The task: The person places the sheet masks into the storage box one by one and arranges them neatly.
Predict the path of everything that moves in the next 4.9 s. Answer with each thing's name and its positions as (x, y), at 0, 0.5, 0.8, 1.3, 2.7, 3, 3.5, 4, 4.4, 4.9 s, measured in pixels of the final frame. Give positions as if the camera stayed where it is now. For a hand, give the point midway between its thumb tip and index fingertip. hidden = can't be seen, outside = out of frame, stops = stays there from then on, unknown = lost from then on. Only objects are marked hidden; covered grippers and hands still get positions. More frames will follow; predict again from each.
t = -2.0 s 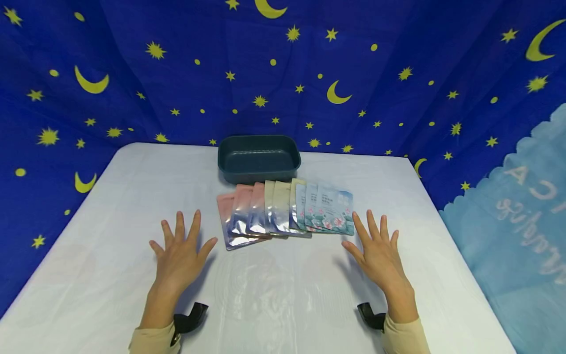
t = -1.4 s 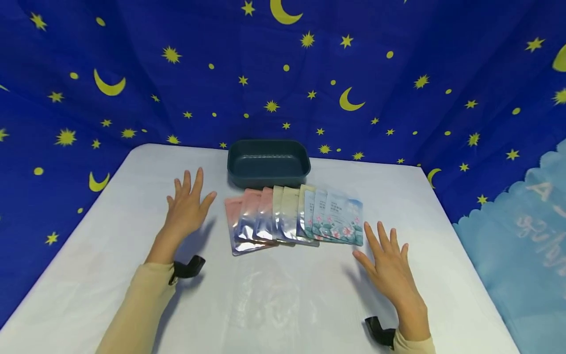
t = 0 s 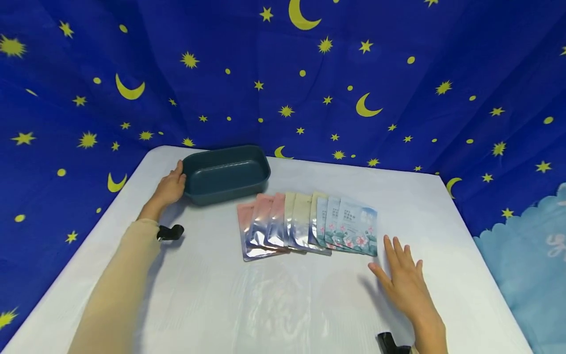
dark teal storage box: (225, 175) (169, 213) (164, 239) (198, 298) (252, 320) (247, 304) (250, 282) (250, 282) (250, 282) (240, 282)
pink and silver-blue sheet mask: (276, 220) (276, 220) (276, 220) (276, 220) (276, 220) (276, 220) (278, 208) (274, 215) stops
pink and silver-blue sheet mask: (259, 221) (259, 221) (259, 221) (259, 221) (259, 221) (259, 221) (265, 206) (259, 213) stops
left hand: (179, 166) (120, 196) (126, 209) (187, 230) (204, 270) (213, 250) (220, 233) unknown

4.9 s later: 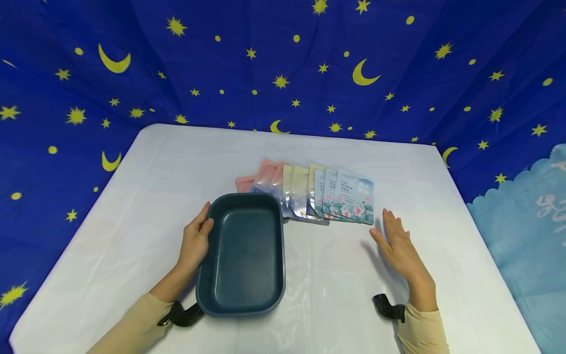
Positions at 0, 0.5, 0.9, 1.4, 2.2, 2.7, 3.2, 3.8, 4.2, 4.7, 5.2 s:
dark teal storage box: (241, 255) (194, 227) (198, 201) (198, 200) (200, 197) stops
blue floral sheet mask: (355, 198) (355, 198) (355, 198) (355, 198) (354, 197) (350, 197) (339, 159) (211, 181) (200, 190) (205, 198) (205, 198)
left hand: (207, 209) (154, 191) (157, 172) (159, 186) (165, 182) (165, 182) unknown

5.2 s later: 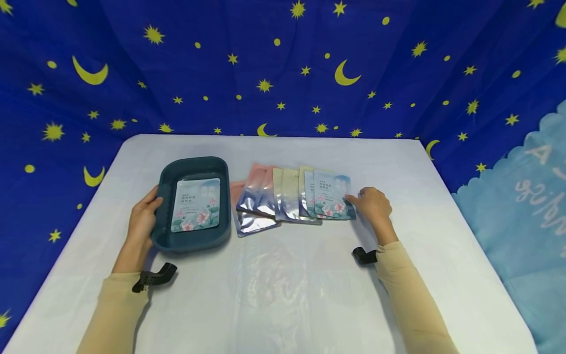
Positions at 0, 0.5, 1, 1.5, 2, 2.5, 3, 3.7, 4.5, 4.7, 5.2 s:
blue floral sheet mask: (333, 196) (333, 195) (334, 189) (291, 150) (206, 184) (189, 200) (194, 205) stops
blue floral sheet mask: (310, 195) (310, 195) (310, 195) (310, 195) (310, 195) (310, 195) (310, 195) (324, 197) (322, 184) (301, 170) (216, 179)
right hand: (353, 195) (352, 204) (353, 196) (309, 162) (223, 186) (202, 199) (284, 179) (345, 207) (342, 191) (321, 179) (236, 182)

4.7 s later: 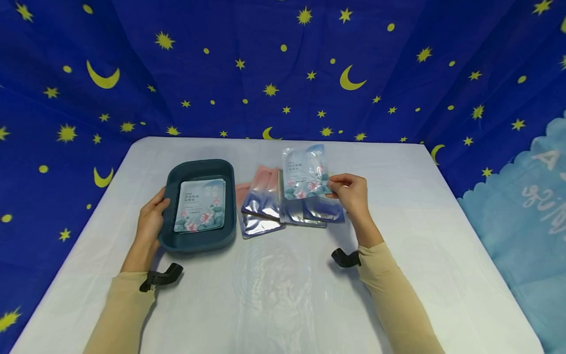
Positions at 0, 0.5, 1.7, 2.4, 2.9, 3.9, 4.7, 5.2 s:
blue floral sheet mask: (306, 172) (222, 180) (198, 206) (198, 206) (198, 206) (198, 206) hidden hidden
cream and silver-blue sheet mask: (324, 206) (324, 206) (324, 206) (321, 192) (321, 187) (221, 181) (198, 206) (198, 206)
right hand: (326, 182) (242, 184) (336, 195) (341, 207) (342, 201) (245, 187) (258, 190) (323, 213)

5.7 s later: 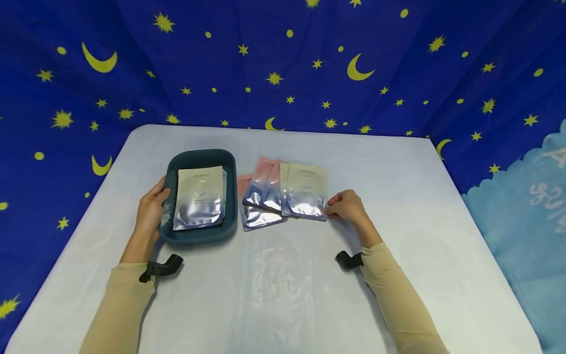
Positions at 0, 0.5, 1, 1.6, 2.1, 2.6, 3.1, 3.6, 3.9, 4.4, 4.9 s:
cream and silver-blue sheet mask: (307, 192) (309, 182) (275, 158) (199, 186) (198, 199) stops
cream and silver-blue sheet mask: (285, 189) (285, 189) (285, 189) (285, 189) (285, 189) (285, 189) (301, 194) (299, 192) (299, 176) (225, 167) (198, 193)
right hand: (325, 208) (328, 197) (296, 176) (219, 194) (240, 187) (318, 199) (319, 209) (321, 203) (318, 189) (249, 180) (214, 197)

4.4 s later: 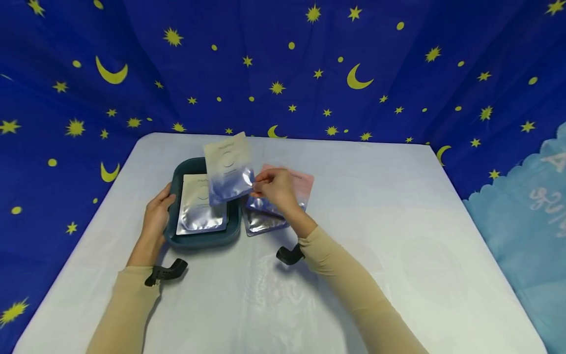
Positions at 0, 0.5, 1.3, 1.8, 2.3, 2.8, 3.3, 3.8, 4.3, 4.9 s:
cream and silver-blue sheet mask: (230, 168) (204, 195) (199, 203) (199, 203) (199, 203) (199, 203) (199, 203) hidden hidden hidden
pink and silver-blue sheet mask: (299, 190) (299, 190) (288, 194) (287, 192) (285, 190) (276, 160) (214, 180) (205, 203) stops
pink and silver-blue sheet mask: (257, 204) (257, 204) (257, 204) (257, 204) (257, 204) (257, 204) (257, 204) (257, 204) (257, 204) (264, 183)
right hand: (252, 185) (217, 202) (302, 211) (301, 213) (301, 209) (294, 183) (234, 195) (265, 184) (297, 177) (293, 174)

